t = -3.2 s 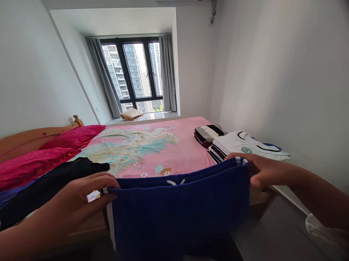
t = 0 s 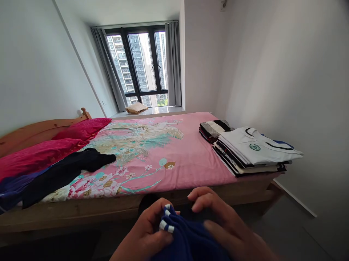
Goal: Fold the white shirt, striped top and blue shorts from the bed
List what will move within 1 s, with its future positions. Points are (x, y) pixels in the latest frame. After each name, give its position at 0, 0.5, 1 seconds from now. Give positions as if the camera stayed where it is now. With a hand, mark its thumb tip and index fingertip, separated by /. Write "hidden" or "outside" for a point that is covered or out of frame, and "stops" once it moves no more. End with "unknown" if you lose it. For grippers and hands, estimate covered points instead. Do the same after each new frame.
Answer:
blue shorts with white stripes: (188, 239) (177, 231) (178, 203)
left hand: (175, 235)/(175, 220) (159, 214)/(162, 203) (157, 181)/(155, 176)
right hand: (202, 232)/(191, 212) (212, 253)/(204, 239) (213, 182)/(210, 180)

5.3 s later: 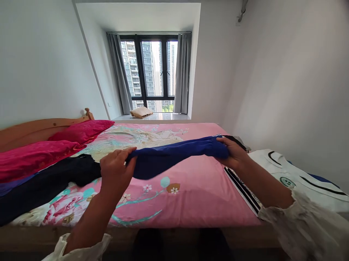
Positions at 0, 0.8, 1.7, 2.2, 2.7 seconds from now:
blue shorts with white stripes: (172, 154) (181, 192) (179, 192) (162, 192) (162, 198)
left hand: (136, 158)/(136, 150) (161, 205)/(168, 200) (191, 189)/(186, 178) (179, 199)/(178, 196) unknown

